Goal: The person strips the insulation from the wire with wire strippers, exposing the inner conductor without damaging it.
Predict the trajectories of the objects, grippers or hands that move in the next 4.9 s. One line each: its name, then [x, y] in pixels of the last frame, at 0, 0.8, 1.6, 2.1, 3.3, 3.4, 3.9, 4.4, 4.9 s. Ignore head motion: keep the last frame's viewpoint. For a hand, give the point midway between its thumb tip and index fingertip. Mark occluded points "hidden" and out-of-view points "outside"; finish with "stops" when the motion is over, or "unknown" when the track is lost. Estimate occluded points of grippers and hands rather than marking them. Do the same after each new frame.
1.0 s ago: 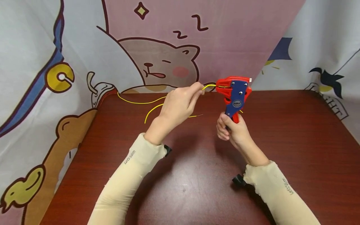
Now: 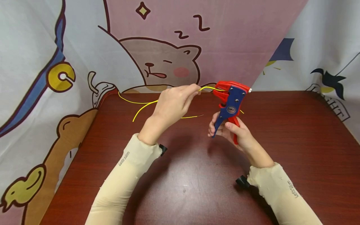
right hand: [223, 121] [224, 125] [230, 126] stops

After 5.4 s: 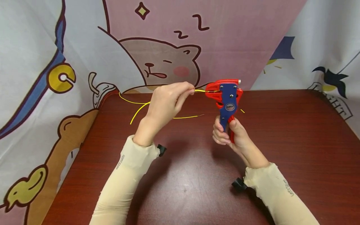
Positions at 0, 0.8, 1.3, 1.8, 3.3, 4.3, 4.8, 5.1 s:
left hand: [198, 91] [205, 89] [204, 90] [202, 90] [190, 98] [191, 95] stops

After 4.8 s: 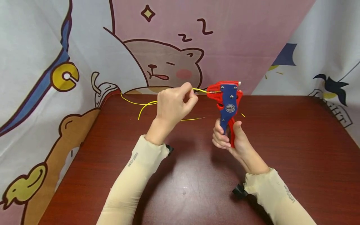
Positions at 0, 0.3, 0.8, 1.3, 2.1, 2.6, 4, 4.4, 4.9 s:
red and blue wire stripper: [229, 104] [229, 106] [240, 105] [238, 107] [235, 107] [232, 106] [230, 106] [229, 107] [228, 108]
medium yellow wire: [169, 98] [168, 98] [178, 97] [175, 98] [175, 99] [177, 98] [176, 98] [175, 98] [175, 102]
left hand: [191, 95] [192, 95] [206, 91] [213, 91] [211, 97] [206, 97] [205, 99] stops

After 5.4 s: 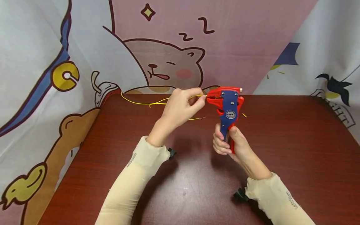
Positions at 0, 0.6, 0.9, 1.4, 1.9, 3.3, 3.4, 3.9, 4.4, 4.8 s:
red and blue wire stripper: [230, 110] [230, 110] [233, 110] [272, 102] [269, 100] [258, 103] [257, 103] [256, 101] [253, 97] [256, 96]
medium yellow wire: [175, 98] [174, 100] [174, 101] [155, 99] [170, 100] [168, 106] [166, 107] [170, 107] stops
small yellow insulation piece: hidden hidden hidden [263, 86] [260, 85] [249, 89] [248, 89] [247, 87] [226, 111] [218, 114]
left hand: [206, 101] [200, 102] [200, 101] [175, 98] [190, 97] [194, 103] [193, 102] [177, 96] [171, 100] [169, 99]
right hand: [233, 133] [235, 133] [242, 133] [265, 126] [263, 124] [256, 124] [256, 123] [254, 120] [251, 116] [252, 115]

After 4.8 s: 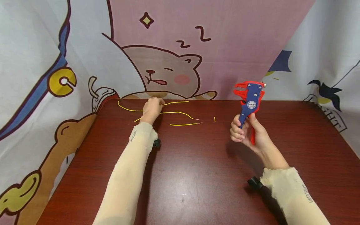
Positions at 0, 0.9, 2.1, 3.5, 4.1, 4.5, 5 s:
red and blue wire stripper: [252, 102] [253, 105] [252, 107] [246, 108] [240, 112] [238, 113] [237, 114]
long yellow wire: [151, 109] [145, 99] [140, 87] [152, 87] [160, 93] [162, 96] [164, 97]
left hand: [167, 104] [162, 93] [158, 82] [176, 85] [186, 91] [188, 93] [190, 94]
right hand: [249, 120] [250, 123] [241, 127] [235, 130] [230, 134] [230, 137] [228, 138]

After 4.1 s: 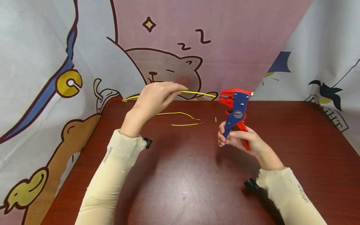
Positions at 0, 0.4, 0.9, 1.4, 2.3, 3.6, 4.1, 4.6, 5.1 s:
red and blue wire stripper: [239, 111] [237, 112] [236, 113] [235, 113] [235, 112] [233, 113] [234, 112] [232, 114] [231, 111]
long yellow wire: [161, 92] [163, 95] [165, 96] [168, 97] [171, 100] stops
left hand: [187, 91] [188, 93] [190, 94] [192, 95] [194, 97] [196, 98] stops

